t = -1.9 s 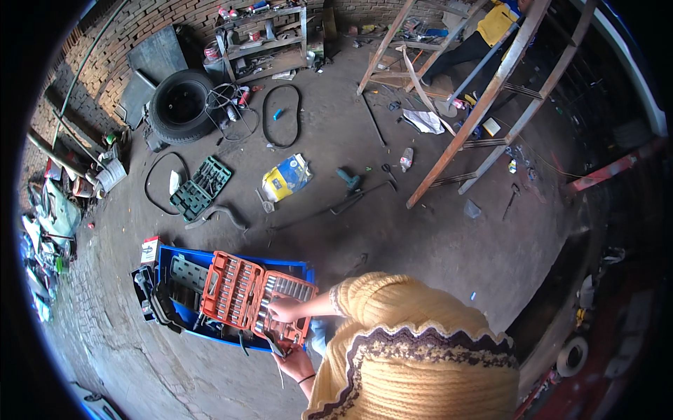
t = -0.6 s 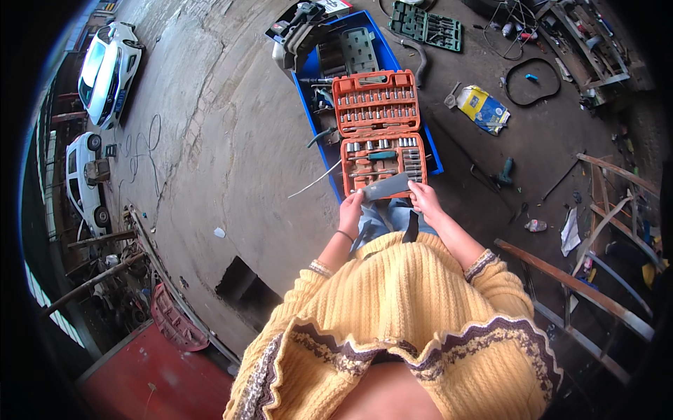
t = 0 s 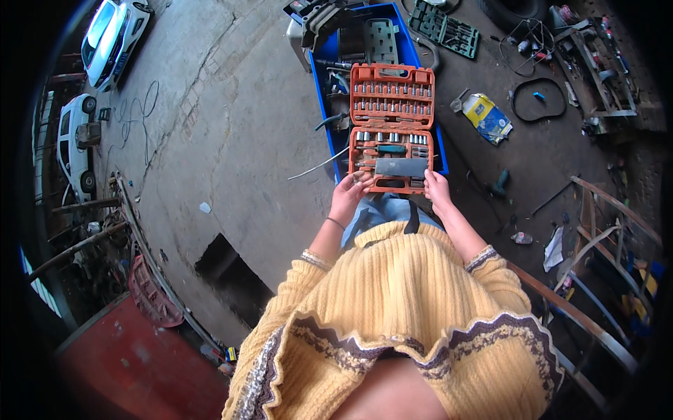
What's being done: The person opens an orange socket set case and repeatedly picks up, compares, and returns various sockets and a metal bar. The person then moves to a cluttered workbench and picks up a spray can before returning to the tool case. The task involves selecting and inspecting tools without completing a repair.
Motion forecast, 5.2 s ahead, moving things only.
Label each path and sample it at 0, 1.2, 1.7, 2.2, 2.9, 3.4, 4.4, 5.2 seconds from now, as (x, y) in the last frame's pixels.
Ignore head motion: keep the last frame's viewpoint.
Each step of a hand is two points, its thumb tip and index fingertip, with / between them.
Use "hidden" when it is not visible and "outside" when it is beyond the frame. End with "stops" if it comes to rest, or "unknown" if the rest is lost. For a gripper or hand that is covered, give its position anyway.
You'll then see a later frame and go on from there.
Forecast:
small silver bit socket: hidden hidden hidden hidden (393, 179) (408, 195) (415, 200) (383, 193)
wide chrome socket: hidden hidden hidden hidden (426, 190) (446, 200) (452, 209) (406, 192)
left hand: (362, 182)/(363, 171) (368, 185)/(372, 181) (382, 191)/(382, 193) (378, 174)/(378, 189) (394, 182)/(396, 180) (411, 201)/(412, 193) (411, 208)/(410, 193) (385, 197)/(384, 193)
right hand: (425, 170)/(423, 177) (403, 172)/(408, 173) (380, 180)/(378, 187) (384, 170)/(379, 182) (425, 171)/(426, 189) (423, 193)/(420, 192) (428, 200)/(426, 191) (389, 186)/(389, 187)

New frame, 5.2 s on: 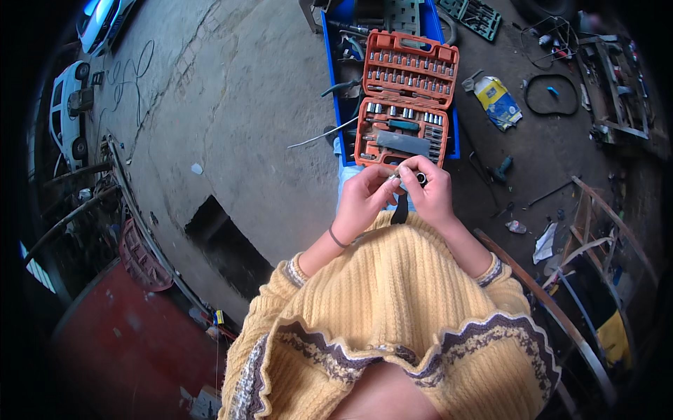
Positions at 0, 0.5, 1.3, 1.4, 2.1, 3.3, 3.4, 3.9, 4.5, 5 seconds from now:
orange socket set case: (407, 100) (407, 100) (407, 100) (407, 100) (407, 100) (413, 104) (413, 105) (426, 111) (449, 119) (457, 135)
small silver bit socket: (395, 176) (374, 168) (323, 146) (323, 144) hidden (344, 177) (344, 178) (335, 172) hidden hidden
wide chrome socket: (421, 178) (395, 164) hidden hidden (366, 144) (338, 189) (338, 191) (331, 185) hidden hidden
pair of long flat metal plates: hidden hidden hidden hidden hidden hidden hidden hidden (380, 137) (404, 104)
left hand: (398, 182)/(396, 177) (377, 173)/(373, 173) (325, 143)/(331, 149) (323, 142)/(330, 148) (352, 143)/(367, 142) (339, 171)/(348, 174) (339, 172)/(348, 176) (333, 168)/(341, 173) (362, 165)/(370, 163) (392, 160)/(392, 165)
right hand: (403, 171)/(403, 170) (376, 156)/(381, 163) (388, 86)/(388, 76) (387, 86)/(387, 76) (357, 136)/(358, 138) (454, 100)/(450, 117) (455, 100)/(450, 116) (469, 109)/(465, 128) (495, 125)/(487, 132) (502, 144)/(495, 146)

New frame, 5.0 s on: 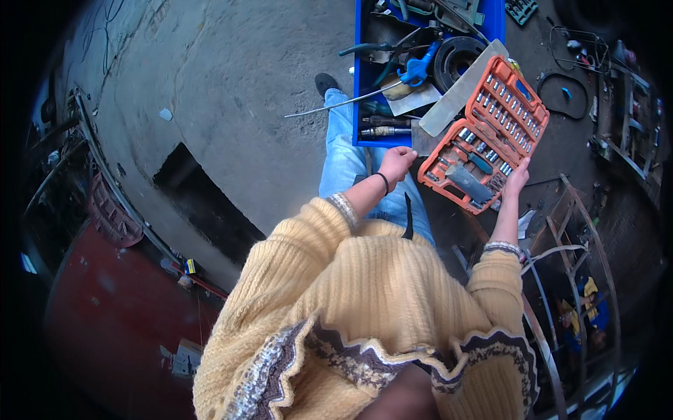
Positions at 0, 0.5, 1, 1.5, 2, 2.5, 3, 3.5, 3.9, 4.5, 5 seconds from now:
orange socket set case: (486, 134) (499, 153) (494, 154) (494, 148) (464, 100) (437, 82) (449, 89) (455, 91) stops
small silver bit socket: hidden hidden hidden (331, 114) hidden hidden hidden hidden (527, 229) (582, 224) (618, 200)
pair of long flat metal plates: (454, 100) (429, 60) (415, 41) (421, 60) (421, 60) hidden hidden hidden hidden hidden hidden
left hand: (416, 151)/(415, 157) (368, 99)/(365, 106) (348, 77)/(348, 81) (327, 111)/(336, 114) (355, 170)/(360, 174) (341, 191)/(347, 195) (336, 182)/(340, 187) (426, 200)/(427, 205) (533, 222)/(532, 225) (590, 217)/(589, 221) (621, 193)/(622, 196)
right hand: (527, 159)/(517, 155) (527, 187)/(518, 177) (519, 190)/(511, 184) (523, 181)/(514, 175) (509, 131)/(496, 129) (487, 101)/(468, 106) (475, 128)/(479, 128) (463, 211)/(467, 213) (522, 235)/(523, 227) (579, 228)/(580, 227) (618, 206)/(617, 203)

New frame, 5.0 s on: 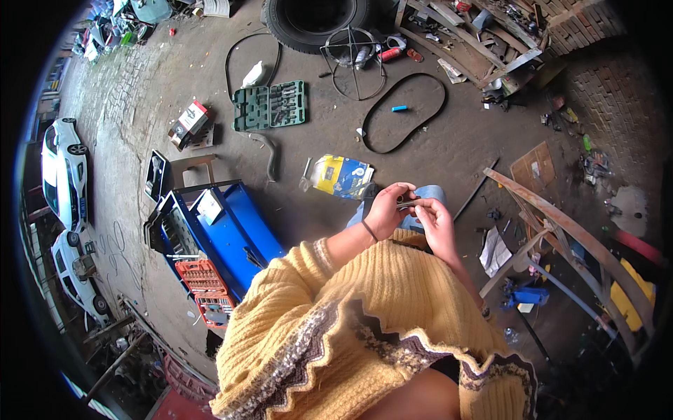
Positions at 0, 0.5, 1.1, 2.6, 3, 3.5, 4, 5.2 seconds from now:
small silver bit socket: (407, 203) (447, 107) (444, 29) outside outside outside outside outside
long silver socket: hidden hidden hidden hidden hidden (512, 40) (512, 40) (503, 20)
left hand: (404, 187)/(413, 188) (442, 101)/(449, 99) (441, 25)/(444, 26) outside outside outside outside outside
right hand: (418, 208)/(415, 204) (461, 106)/(457, 97) (483, 29)/(478, 27) (483, 26)/(482, 27) (487, 33)/(486, 34) (513, 52)/(511, 49) (514, 48)/(513, 46) (503, 21)/(503, 22)

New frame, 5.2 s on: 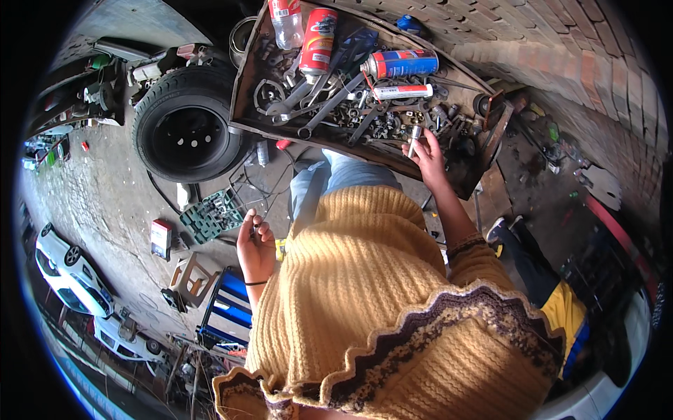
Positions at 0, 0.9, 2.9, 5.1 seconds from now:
small silver bit socket: (252, 213) (249, 218) (255, 220) (260, 228)
wide chrome socket: (256, 233) (253, 237) (258, 240) (262, 246)
long silver socket: (414, 141) (400, 141) hidden hidden
slim steel wrench: hidden hidden (343, 99) (310, 109)
left hand: (247, 217)/(252, 210) (245, 223)/(249, 214) (249, 225)/(253, 219) (254, 231)/(257, 224)
right hand: (415, 143)/(419, 129) (406, 143)/(397, 125) (359, 120)/(360, 108) (331, 109)/(328, 108)

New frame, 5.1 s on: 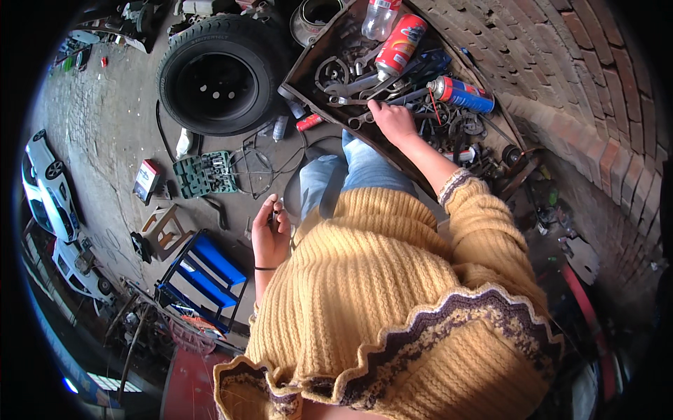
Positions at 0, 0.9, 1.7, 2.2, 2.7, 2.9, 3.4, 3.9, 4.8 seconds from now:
small silver bit socket: (277, 201) (276, 204) (277, 205) (275, 216) (276, 214) (277, 212) (280, 213) (280, 213) (281, 193)
wide chrome socket: (273, 220) (276, 223) (276, 225) (276, 235) (276, 234) (277, 232) (281, 233) (281, 232) (280, 213)
red spray can: (400, 46) (400, 46) (400, 46) (400, 46) (401, 43) (402, 39) (427, 7) (406, 12) (404, 12)
blue spray can with red top: (463, 94) (463, 94) (463, 94) (463, 94) (463, 94) (463, 94) (463, 94) (463, 94) (495, 65)
left hand: (269, 202)/(275, 196) (270, 205)/(275, 200) (271, 206)/(276, 201) (269, 217)/(273, 212) (270, 215)/(275, 210) (269, 216)/(275, 211) (274, 217)/(280, 211) (274, 216)/(279, 210) (276, 195)/(282, 192)
right hand: (380, 110)/(378, 107) (380, 120)/(378, 105) (396, 91)/(403, 93) (398, 61)/(398, 83) (399, 63)/(375, 46) (402, 55)/(397, 25) (435, 1)/(447, 2) (416, 9)/(422, 3) (487, 60)/(492, 58)

